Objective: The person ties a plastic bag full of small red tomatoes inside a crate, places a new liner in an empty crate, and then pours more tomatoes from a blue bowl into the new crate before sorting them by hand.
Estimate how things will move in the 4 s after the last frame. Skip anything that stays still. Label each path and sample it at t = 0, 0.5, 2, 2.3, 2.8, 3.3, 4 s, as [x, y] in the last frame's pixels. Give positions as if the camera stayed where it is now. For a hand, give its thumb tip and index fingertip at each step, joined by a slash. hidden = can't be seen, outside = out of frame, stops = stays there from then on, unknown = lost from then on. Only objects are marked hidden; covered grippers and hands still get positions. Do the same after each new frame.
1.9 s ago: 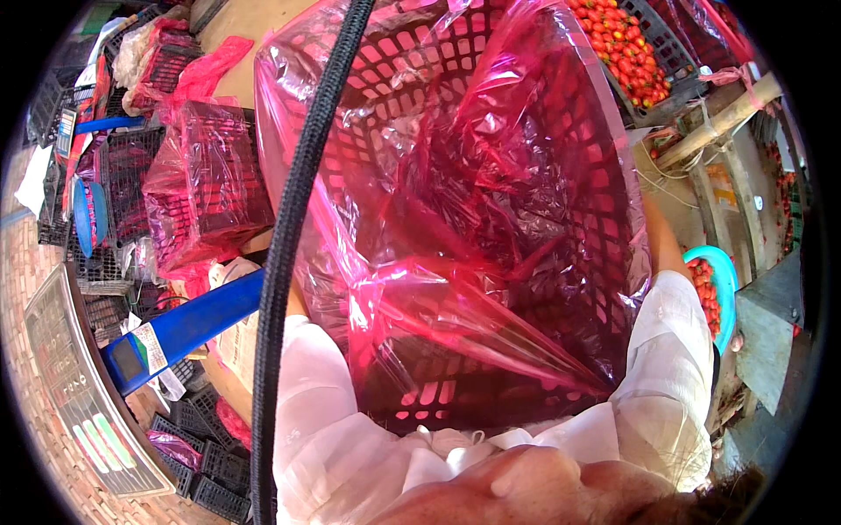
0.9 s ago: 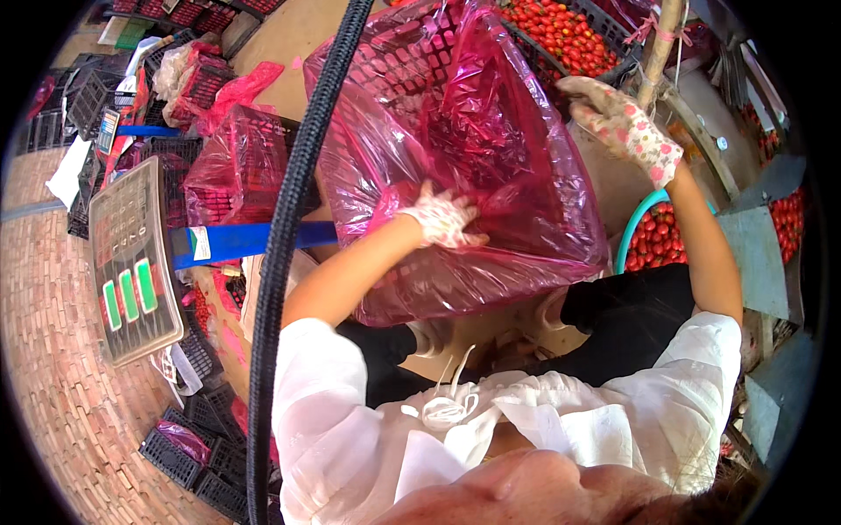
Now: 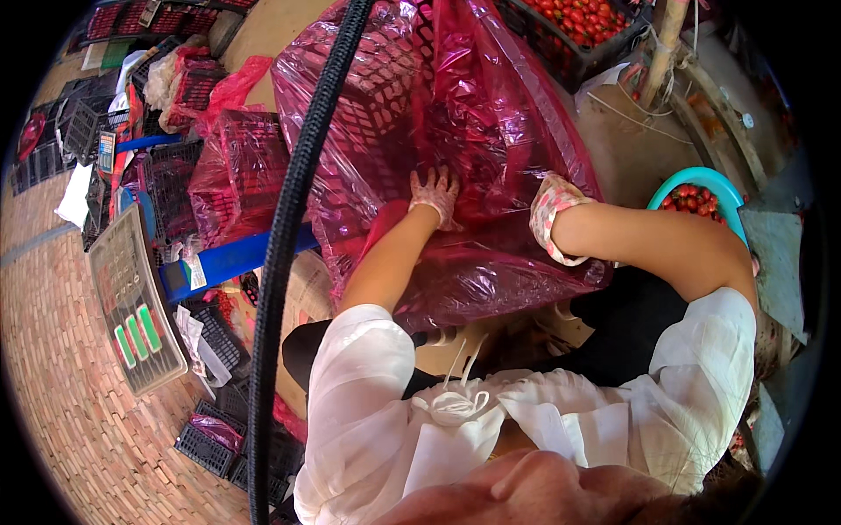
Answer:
pink plastic liner bag: [453, 177] [447, 177] [401, 120] stops
turquoise plastic basin: [696, 213] [696, 213] [662, 232] [655, 241] [661, 253] [667, 256] [672, 377]
left hand: [462, 230]/[458, 181] [484, 124]/[485, 110] [697, 209]/[680, 182] [681, 196]/[664, 169] [665, 207]/[655, 212] [673, 224]/[665, 223] [673, 387]/[651, 360]
right hand: [570, 244]/[561, 223] [578, 239]/[566, 230] [704, 313]/[702, 316] [702, 315]/[702, 319] [699, 318]/[699, 326] [701, 324]/[699, 325] [701, 453]/[704, 444]

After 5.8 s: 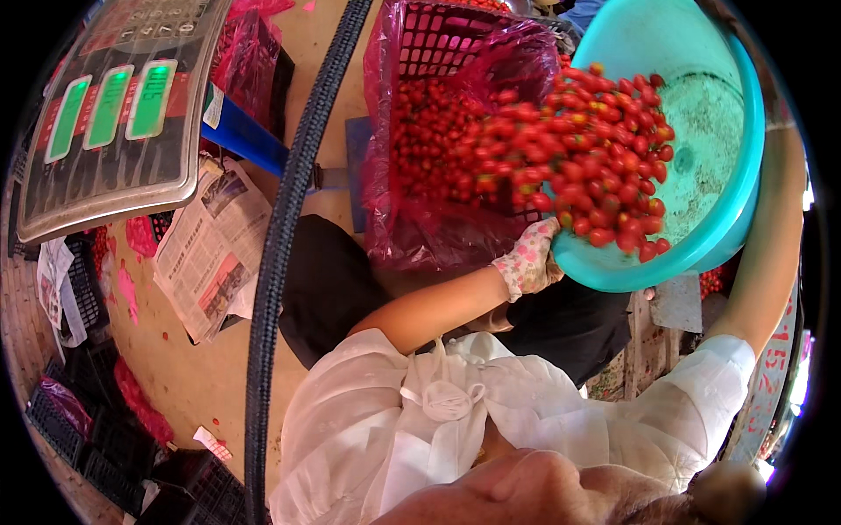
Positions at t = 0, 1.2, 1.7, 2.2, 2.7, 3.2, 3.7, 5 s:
plastic crate with pink liner: [453, 138] [453, 138] [453, 138] [453, 138] [446, 138] [440, 160] [421, 176] [427, 186]
pink plastic liner bag: [447, 164] [447, 164] [447, 164] [447, 164] [439, 155] [434, 176] [416, 195] [418, 204]
turquoise plastic basin: [660, 147] [728, 277] [639, 389] [597, 313] [592, 219] stops
left hand: [560, 214]/[579, 222] [681, 240]/[674, 275] [672, 339]/[668, 354] [607, 238]/[610, 244] [366, 105]/[335, 106] [354, 99]/[332, 98] [319, 133]/[299, 127] [316, 102]/[324, 97]

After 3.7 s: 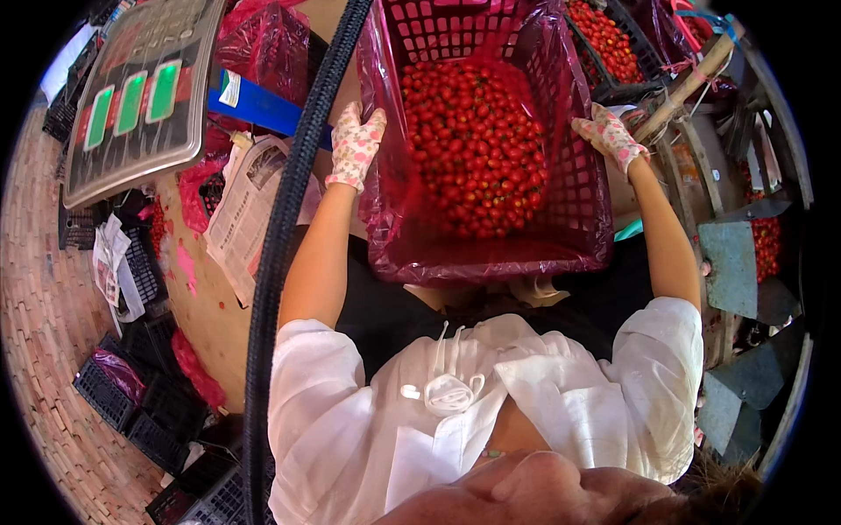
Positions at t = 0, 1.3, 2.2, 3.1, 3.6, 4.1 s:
left hand: [381, 112]/[357, 103] [381, 96]/[388, 87] [357, 74]/[394, 75] [361, 70]/[395, 78] [352, 78]/[388, 82] [370, 76]/[399, 78]
right hand: [577, 127]/[579, 111] [504, 98]/[502, 89] [457, 175]/[445, 155] [438, 201]/[433, 184] [534, 181]/[537, 177] [517, 162]/[506, 139]

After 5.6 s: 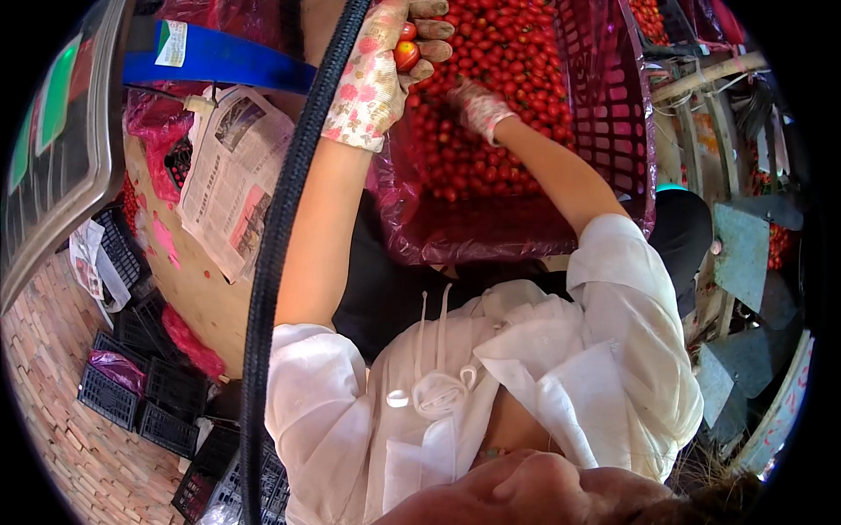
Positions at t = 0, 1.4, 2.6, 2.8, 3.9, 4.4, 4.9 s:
turquoise plastic basin: [670, 188] [660, 248] [665, 252] [656, 247] [666, 254] stops
left hand: outside/[439, 12] [461, 77]/[464, 59] [670, 205]/[684, 198] [714, 245]/[716, 238] [722, 246]/[712, 239] [717, 236]/[707, 228] [714, 221]/[705, 196]
right hand: [465, 101]/[457, 90] [673, 250]/[675, 242] [646, 256]/[663, 243] [601, 274]/[610, 257] [689, 247]/[690, 239] [701, 248]/[705, 236] [664, 274]/[666, 265]

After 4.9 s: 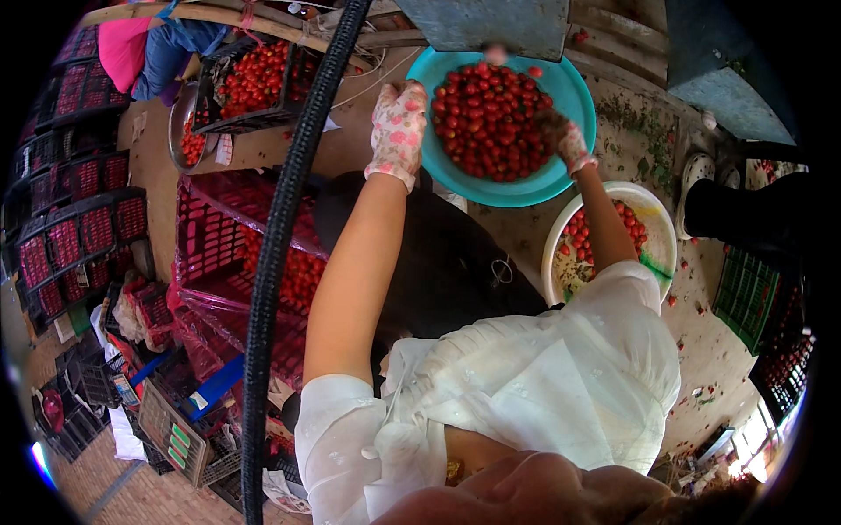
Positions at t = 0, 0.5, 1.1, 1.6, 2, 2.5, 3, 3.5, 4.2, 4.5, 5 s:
handful of small red tomatoes: hidden hidden hidden [384, 102] [393, 88] [395, 87] [415, 93] [388, 88] [393, 88] [394, 92] [404, 96]
left hand: [418, 88]/[401, 85] [402, 71]/[406, 75] [435, 82]/[432, 83] [368, 69]/[399, 78] [378, 55]/[410, 68] [383, 56]/[414, 71] [392, 59]/[426, 69] [371, 59]/[400, 63] [366, 63]/[395, 57] [376, 58]/[389, 57] [388, 63]/[401, 67]
right hand: [541, 123]/[533, 116] [490, 162]/[482, 146] [480, 125]/[484, 106] [460, 98]/[458, 94] [453, 125]/[453, 115] [491, 136]/[484, 123] [446, 77]/[439, 61] [495, 62]/[493, 57] [498, 102]/[487, 91] stops

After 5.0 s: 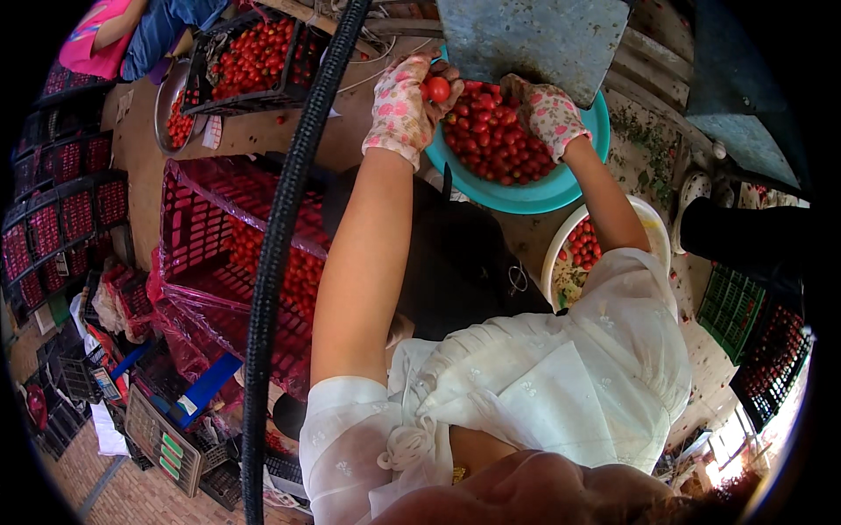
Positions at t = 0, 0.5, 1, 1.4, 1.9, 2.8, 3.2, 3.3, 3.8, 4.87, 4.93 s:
handful of small red tomatoes: [435, 89] [435, 89] [432, 91] [434, 94] [428, 95] [432, 90] [434, 91] [427, 91] [461, 114] hidden hidden
grey metal chute gate: [531, 45] [534, 41] [539, 28] [534, 24] [534, 24] [534, 24] [534, 24] [534, 24] [534, 24] [521, 10] [529, 15]
left hand: [424, 52]/[434, 58] [421, 52]/[434, 58] [417, 56]/[432, 58] [424, 57]/[432, 61] [417, 59]/[425, 62] [414, 55]/[431, 57] [419, 54]/[434, 57] [416, 54]/[432, 57] [463, 73]/[468, 81] [433, 50]/[478, 58] [435, 51]/[474, 62]
right hand: [523, 106]/[510, 90] [529, 99]/[515, 86] [529, 74]/[517, 55] [493, 113]/[483, 98] [528, 113]/[521, 93] [537, 155]/[534, 146] [542, 99]/[542, 83] [533, 103]/[533, 87] [504, 87]/[463, 84] [516, 65]/[513, 48] [514, 66]/[512, 47]

